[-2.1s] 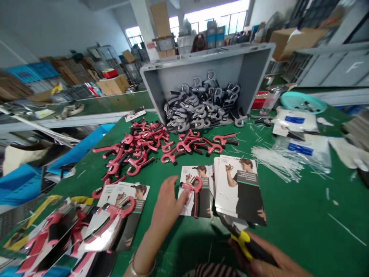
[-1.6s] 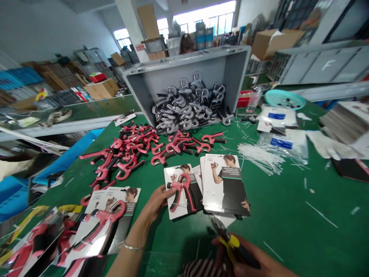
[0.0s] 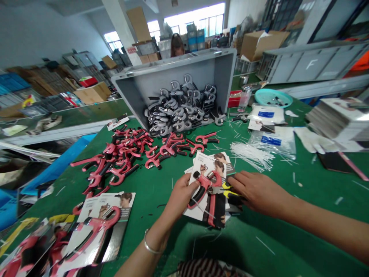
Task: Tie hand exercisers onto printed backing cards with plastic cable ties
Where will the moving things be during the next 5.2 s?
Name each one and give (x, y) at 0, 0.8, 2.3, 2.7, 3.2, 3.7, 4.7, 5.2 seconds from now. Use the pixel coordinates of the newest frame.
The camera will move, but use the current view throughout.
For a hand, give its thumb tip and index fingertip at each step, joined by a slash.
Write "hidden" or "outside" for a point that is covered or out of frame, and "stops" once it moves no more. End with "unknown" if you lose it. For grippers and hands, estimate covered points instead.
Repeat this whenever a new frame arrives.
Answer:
yellow and black cutting pliers: (228, 191) (212, 207) hidden (265, 201) stops
pink hand exerciser on a printed card: (206, 190) (175, 164) (80, 212) stops
pink and black hand exerciser: (157, 161) (157, 161) (157, 161) (159, 160) (155, 172) stops
printed backing card: (226, 166) (226, 166) (226, 166) (226, 166) (226, 166) (208, 165) (165, 186) (167, 182)
white plastic cable tie: hidden hidden hidden hidden hidden (248, 138) (214, 156) (197, 171)
left hand: (203, 180)/(202, 178) (172, 173)/(168, 165) (112, 189)/(114, 182) (160, 166)/(161, 160) (176, 177)/(176, 170) (195, 178)/(191, 170) (180, 189)/(179, 182) (177, 188)/(179, 184)
right hand: (240, 192)/(231, 185) (210, 222)/(209, 200) unknown

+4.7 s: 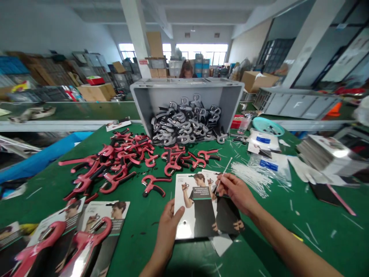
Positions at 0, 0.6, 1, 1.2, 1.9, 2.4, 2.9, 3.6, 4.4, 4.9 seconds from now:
printed backing card: (195, 205) (195, 202) (196, 202) (196, 202) (202, 198) (204, 198) (206, 199) (204, 198) (222, 207) (226, 222)
white plastic cable tie: (223, 175) (205, 188) (204, 193) (204, 192) (209, 190) (203, 190) hidden hidden hidden hidden
white plastic cable tie: hidden hidden hidden hidden hidden hidden hidden (237, 186) (257, 191) (242, 194)
right hand: (222, 177)/(219, 178) (203, 189)/(202, 189) (199, 195)/(196, 196) (202, 194)/(199, 195) (207, 191)/(205, 191) (210, 193)/(202, 195) (203, 198)/(202, 198) (239, 184)/(240, 188) (258, 182)/(258, 185) (232, 200)/(231, 198)

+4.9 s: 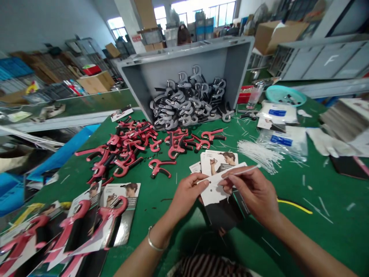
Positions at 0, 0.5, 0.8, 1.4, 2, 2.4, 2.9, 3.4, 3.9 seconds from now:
printed backing card: (225, 199) (223, 198) (225, 199) (219, 188) (220, 194) (219, 192) (219, 192) (218, 190) (220, 193)
white plastic cable tie: (241, 172) (237, 170) (236, 168) (214, 160) (210, 167) hidden hidden hidden hidden
left hand: (209, 182)/(210, 181) (207, 181)/(208, 180) (210, 181)/(211, 181) (196, 157)/(204, 164) (198, 175)/(200, 174) (193, 184)/(193, 184) (198, 189)/(202, 190) (200, 183)/(206, 176) (202, 177)/(205, 171)
right hand: (230, 178)/(229, 176) (229, 174)/(228, 174) (226, 173)/(226, 172) (210, 162)/(208, 163) (209, 163)/(208, 166) (205, 164)/(204, 167) (206, 162)/(207, 165) (209, 158)/(210, 161) (210, 162)/(206, 165)

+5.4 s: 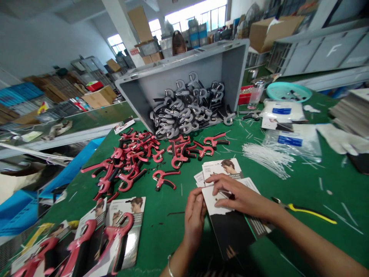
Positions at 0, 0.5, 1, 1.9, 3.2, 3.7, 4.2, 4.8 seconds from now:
printed backing card: (234, 216) (236, 210) (223, 202) (225, 199) stops
white plastic cable tie: (216, 201) (205, 188) (196, 190) (219, 213) stops
pink and black hand exerciser: (214, 141) (214, 141) (214, 141) (224, 139) (224, 193) stops
left hand: (201, 195)/(205, 190) (213, 191)/(206, 186) (199, 190)/(195, 186) unknown
right hand: (217, 204)/(216, 199) (219, 198)/(221, 197) (233, 180)/(227, 178) (227, 137)/(230, 135) (230, 198)/(223, 198) (228, 187)/(226, 191) (226, 192)/(224, 195) (226, 188)/(224, 192)

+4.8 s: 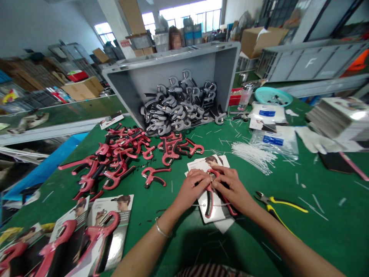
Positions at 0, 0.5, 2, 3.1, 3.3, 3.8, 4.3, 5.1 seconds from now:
yellow and black cutting pliers: (270, 203) (270, 203) (270, 203) (270, 203) (270, 203) (270, 203) (270, 203) (282, 201)
printed backing card: (214, 194) (214, 194) (214, 194) (214, 194) (214, 194) (212, 195) (221, 189) (225, 190)
white plastic cable tie: (209, 205) (223, 207) (210, 207) (214, 210) (216, 212) (223, 209) (221, 208) hidden
pink and black hand exerciser: (213, 189) (213, 187) (213, 188) (213, 188) (213, 188) (214, 189) (218, 185) (221, 184)
left hand: (211, 180)/(214, 181) (221, 208)/(225, 209) (206, 209)/(208, 210) (212, 211)/(214, 214) (212, 211)/(215, 215) (218, 207)/(216, 207) (213, 205)/(214, 203) (214, 202)/(211, 195)
right hand: (215, 183)/(213, 187) (215, 180)/(210, 171) (218, 206)/(219, 208) (221, 213)/(217, 214) (224, 215)/(219, 216) (231, 208)/(229, 209) (247, 213)/(245, 207) (287, 208)/(271, 207)

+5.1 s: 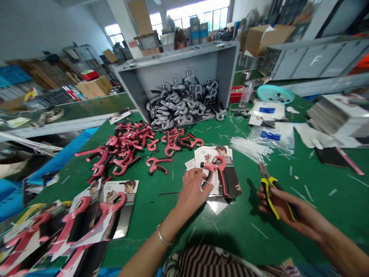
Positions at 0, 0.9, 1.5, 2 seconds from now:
yellow and black cutting pliers: (268, 183) (219, 169) (224, 178) (212, 173)
printed backing card: (217, 173) (211, 174) (210, 180) (210, 181)
pink and black hand exerciser: (216, 171) (208, 169) (208, 176) (207, 177)
left hand: (208, 185)/(206, 179) (194, 180)/(195, 175) stops
right hand: (272, 190)/(259, 190) (227, 170)/(218, 161) (231, 176)/(219, 171) (218, 174)/(206, 161)

